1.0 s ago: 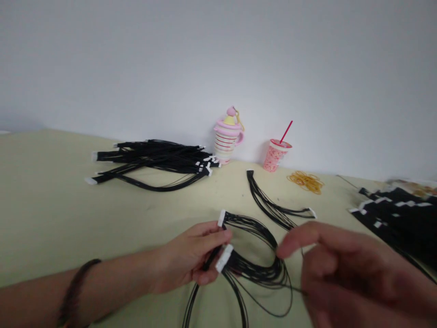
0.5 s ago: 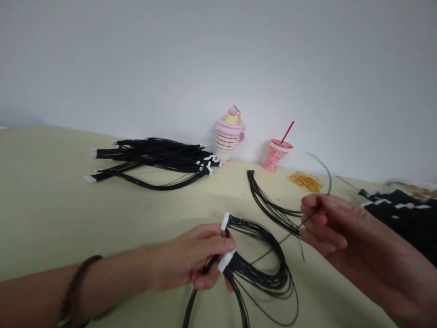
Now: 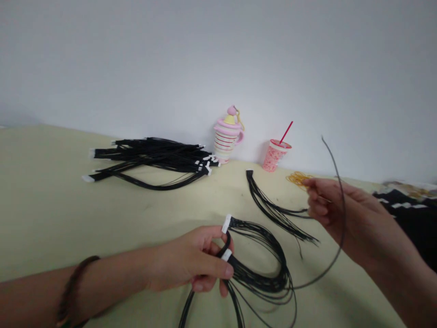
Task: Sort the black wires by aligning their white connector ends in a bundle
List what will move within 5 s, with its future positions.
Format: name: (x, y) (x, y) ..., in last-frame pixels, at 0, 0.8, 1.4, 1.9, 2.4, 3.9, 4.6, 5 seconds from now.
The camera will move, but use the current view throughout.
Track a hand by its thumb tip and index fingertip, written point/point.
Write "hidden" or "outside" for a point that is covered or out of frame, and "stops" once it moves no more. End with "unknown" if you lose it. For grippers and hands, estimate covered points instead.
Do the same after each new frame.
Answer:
black wire harness with white connectors: (256, 272) (256, 271) (249, 283) (249, 288) (250, 288) (253, 272) (260, 285) (260, 278)
left hand: (238, 274)/(235, 258) (237, 265)/(233, 255) (232, 227)/(234, 254) (233, 231)/(233, 259) (237, 233)/(232, 259) (239, 259)/(230, 248) (242, 268)/(226, 263) (234, 250)/(231, 248)
right hand: (315, 183)/(306, 184) (346, 170)/(343, 171) (254, 252)/(261, 271) (257, 262)/(262, 278) (254, 255)/(261, 273) (256, 251)/(267, 256) (250, 228)/(248, 225) (261, 218)/(260, 215)

